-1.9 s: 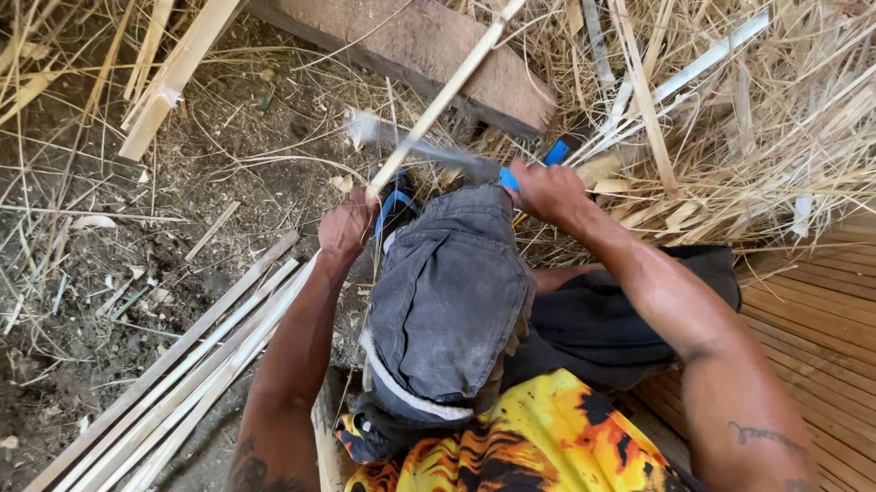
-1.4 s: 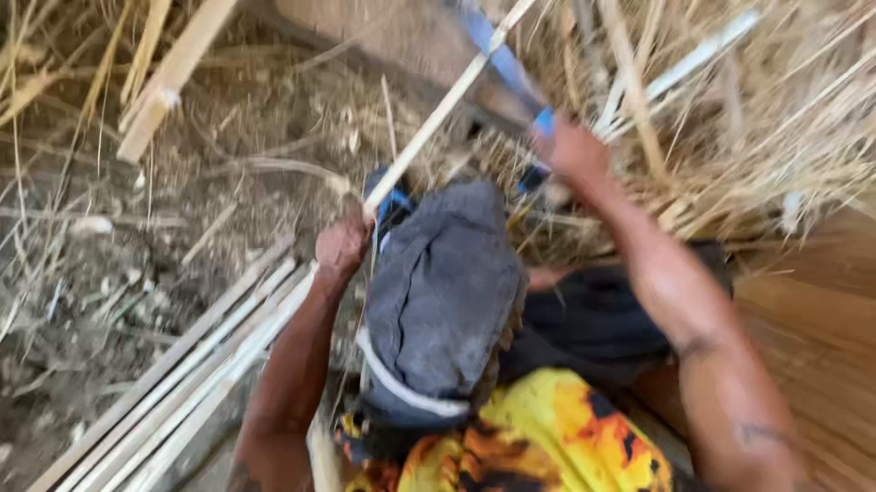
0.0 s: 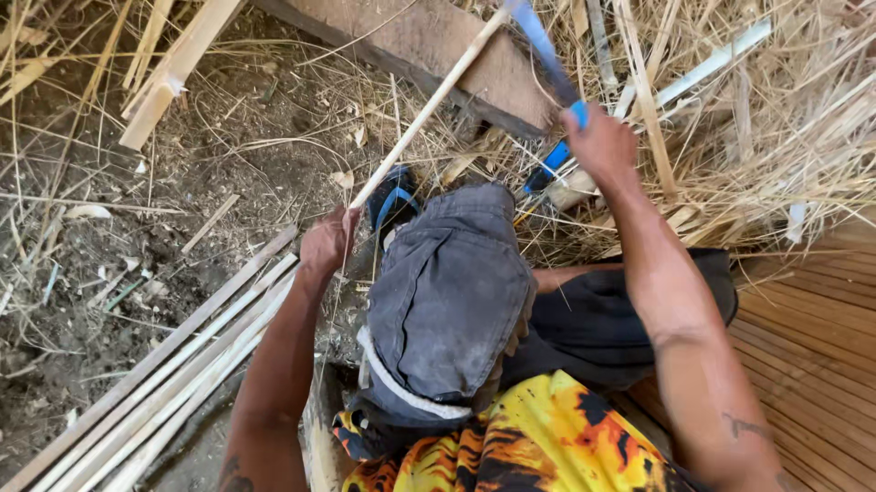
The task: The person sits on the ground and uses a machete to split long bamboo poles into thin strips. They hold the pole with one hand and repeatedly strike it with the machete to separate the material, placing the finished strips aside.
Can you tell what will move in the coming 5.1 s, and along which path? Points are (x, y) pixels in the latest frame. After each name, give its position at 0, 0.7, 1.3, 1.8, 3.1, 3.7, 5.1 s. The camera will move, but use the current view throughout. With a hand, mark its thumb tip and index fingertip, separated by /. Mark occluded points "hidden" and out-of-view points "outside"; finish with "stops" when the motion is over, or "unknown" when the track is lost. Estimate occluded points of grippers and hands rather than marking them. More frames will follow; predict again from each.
machete with blue handle: (547, 57) (574, 64) (469, 139) (642, 55) (527, 69) (508, 65) (487, 61)
thin bamboo strip: (363, 198) (374, 190) (367, 186) (344, 212) (357, 195) (305, 271) (274, 296)
left hand: (355, 204)/(353, 220) (368, 193)/(370, 211) (361, 207)/(357, 221) (338, 223)/(338, 228) (349, 203)/(351, 201) (356, 149)/(370, 156) (370, 189)/(365, 171)
right hand: (551, 120)/(576, 120) (582, 112)/(598, 122) (523, 165)/(541, 159) (641, 94)/(638, 116) (551, 127)/(565, 129) (523, 153)/(528, 161) (491, 183)/(501, 193)

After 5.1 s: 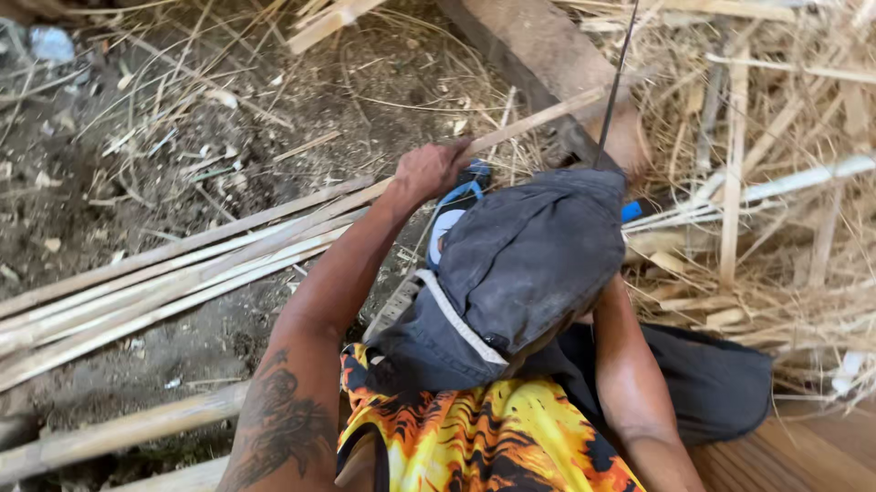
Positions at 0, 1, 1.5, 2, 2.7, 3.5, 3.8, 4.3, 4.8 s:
machete with blue handle: (616, 89) (505, 109) (559, 85) (652, 90) (579, 103) (568, 114) (541, 106) (517, 130) (565, 86)
thin bamboo strip: (363, 198) (199, 272) (199, 272) (199, 272) hidden hidden hidden hidden hidden
long bamboo slat: (339, 16) (339, 16) outside (512, 109) (487, 139) (464, 150) (472, 143) (469, 144) (501, 116)
left hand: (465, 156)/(465, 141) (368, 148)/(370, 118) (387, 49)/(385, 36) (477, 133)/(463, 140) (464, 147)/(455, 161) (431, 170)/(418, 186) (452, 148)/(442, 166) (447, 148)/(435, 172) (510, 135)/(494, 108)
right hand: (571, 196)/(574, 210) (543, 202)/(552, 207) (542, 166)/(549, 169) (591, 176)/(606, 172) (598, 176)/(608, 181) (618, 198)/(628, 191) (580, 174)/(596, 177) (580, 184)/(591, 168) (587, 158)/(603, 163)

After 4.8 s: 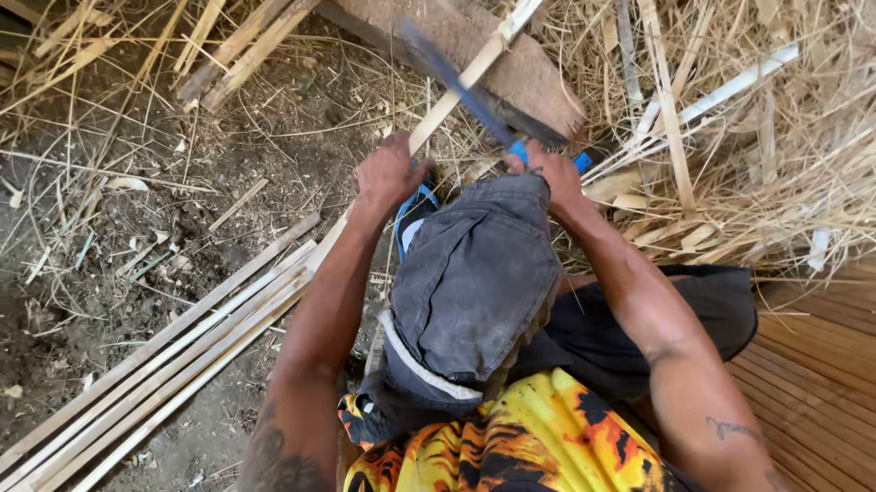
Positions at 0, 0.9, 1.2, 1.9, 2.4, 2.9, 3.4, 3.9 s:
machete with blue handle: (465, 93) (467, 112) (532, 76) (462, 111) (475, 108) (541, 72) (536, 76) (515, 83)
long bamboo slat: (415, 139) (384, 185) (375, 202) (367, 178) (365, 214) (362, 181) (367, 200) (378, 190)
left hand: (427, 161)/(402, 138) (399, 195)/(369, 189) (385, 197)/(360, 195) (379, 202)/(366, 215) (360, 220)/(346, 221) (381, 184)/(359, 176) (383, 207)/(357, 202) (386, 203)/(364, 201)
right hand: (511, 158)/(529, 155) (512, 163)/(531, 164) (560, 121)/(578, 121) (522, 156)/(538, 149) (520, 162)/(542, 158) (559, 129)/(582, 135) (565, 131)/(582, 138) (549, 142)/(569, 141)

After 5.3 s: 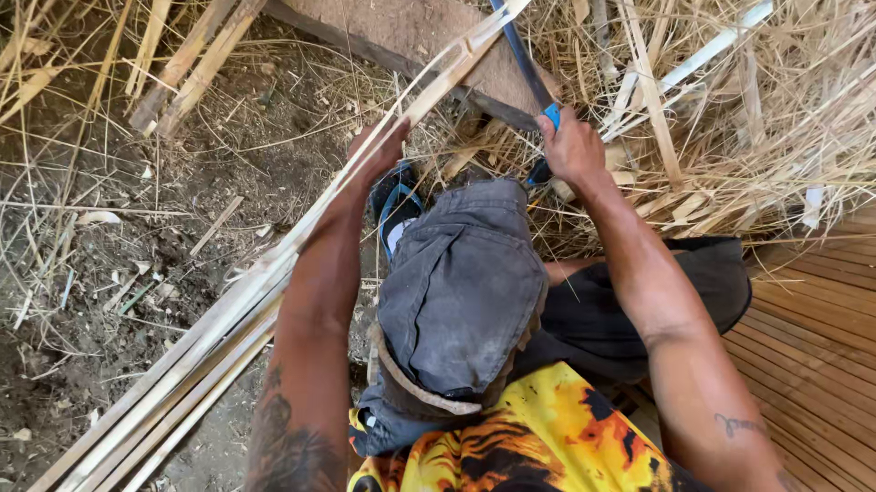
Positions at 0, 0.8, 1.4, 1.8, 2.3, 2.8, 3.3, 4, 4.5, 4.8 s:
machete with blue handle: (526, 66) (496, 77) (437, 154) (495, 68) (458, 73) (532, 65) (590, 42) (522, 76) (528, 81) (545, 67)
long bamboo slat: (363, 167) (370, 166) (369, 195) (347, 225) (385, 173) (347, 231) (338, 252) (371, 205) stops
frayed bamboo shaving: hidden hidden hidden hidden hidden hidden (325, 180) (246, 176) (325, 34) (325, 34)
left hand: (401, 125)/(397, 141) (399, 145)/(397, 144) (373, 200)/(372, 219) (347, 238)/(350, 247) (394, 169)/(391, 191) (351, 235)/(352, 246) (346, 235)/(344, 238) (248, 244)/(237, 241) (399, 144)/(340, 104) (437, 183)/(429, 138)
right hand: (541, 116)/(560, 124) (528, 136)/(553, 137) (502, 165)/(526, 151) (537, 126)/(558, 116) (500, 151)/(521, 147) (570, 117)/(574, 118) (586, 107)/(593, 114) (528, 148)/(525, 167) (540, 181)/(540, 196) (538, 178)/(532, 196)

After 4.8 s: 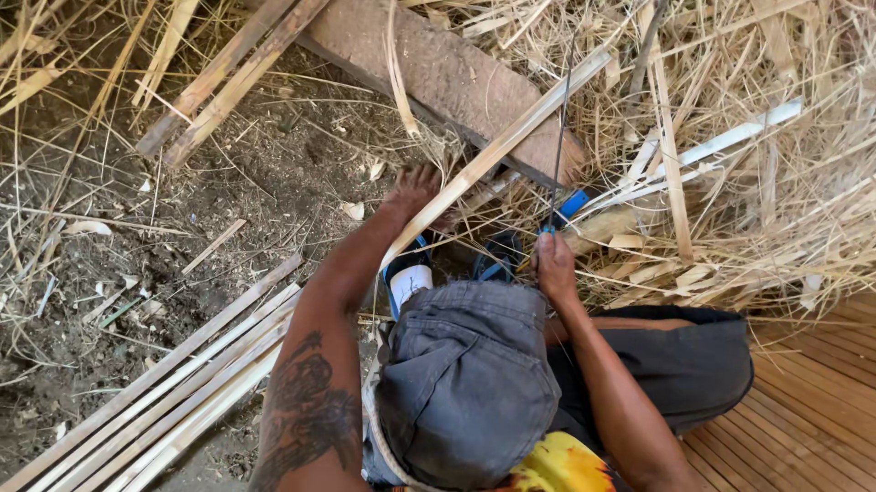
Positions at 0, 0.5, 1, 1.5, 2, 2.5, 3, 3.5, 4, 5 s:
machete with blue handle: (563, 123) (550, 124) (537, 219) (543, 170) (538, 165) (566, 131) (451, 141) (527, 108) (516, 115) (651, 94)
long bamboo slat: (394, 249) (394, 249) (394, 249) (394, 249) (293, 260) (334, 279) (371, 254) (374, 256) (358, 260) (336, 295)
frayed bamboo shaving: (400, 89) (374, 112) (811, 55) (729, 125) stops
left hand: (441, 220)/(436, 173) (373, 165)/(360, 152) (741, 74)/(825, 43) (395, 215)/(386, 182) (303, 188)/(290, 207) (326, 256)/(317, 250) (378, 224)/(371, 223) (373, 231)/(376, 209) (346, 244)/(341, 241) (338, 278)/(326, 266)
right hand: (546, 235)/(538, 250) (541, 232)/(534, 248) (536, 235)/(529, 252) (531, 238)/(528, 250) (520, 234)/(520, 241) (560, 222)/(569, 219) (505, 213)/(524, 210) (553, 175)/(573, 180) (571, 179)/(597, 175) (621, 134)/(632, 142)

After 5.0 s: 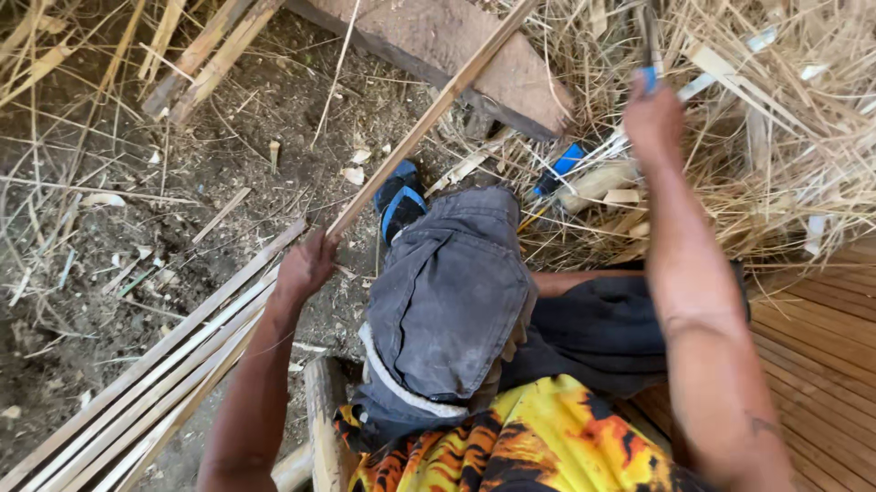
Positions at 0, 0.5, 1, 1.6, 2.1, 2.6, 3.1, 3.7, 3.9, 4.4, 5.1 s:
machete with blue handle: (646, 41) (402, 177) (494, 87) (408, 148) (449, 128) (622, 35) (540, 47) (493, 91) (484, 98) (569, 79) (445, 112)
long bamboo slat: (333, 232) (357, 201) (341, 217) (355, 175) (334, 204) (300, 237) (324, 204) (208, 108) (261, 59) (362, 107) (392, 174)
left hand: (341, 236)/(329, 226) (371, 189)/(361, 187) (345, 219)/(337, 213) (370, 166)/(363, 174) (343, 199)/(340, 204) (305, 240)/(303, 241) (372, 193)/(351, 179) (254, 73)/(202, 47) outside (335, 152)/(352, 160) (394, 179)/(398, 192)
right hand: (616, 83)/(630, 94) (494, 211)/(509, 199) (552, 145)/(574, 144) (486, 194)/(496, 169) (526, 151)/(547, 143) (617, 79)/(627, 94) (567, 127)/(584, 116) (536, 180)/(548, 171) (518, 190)/(538, 179) (545, 169)/(554, 171) (508, 178)/(525, 184)

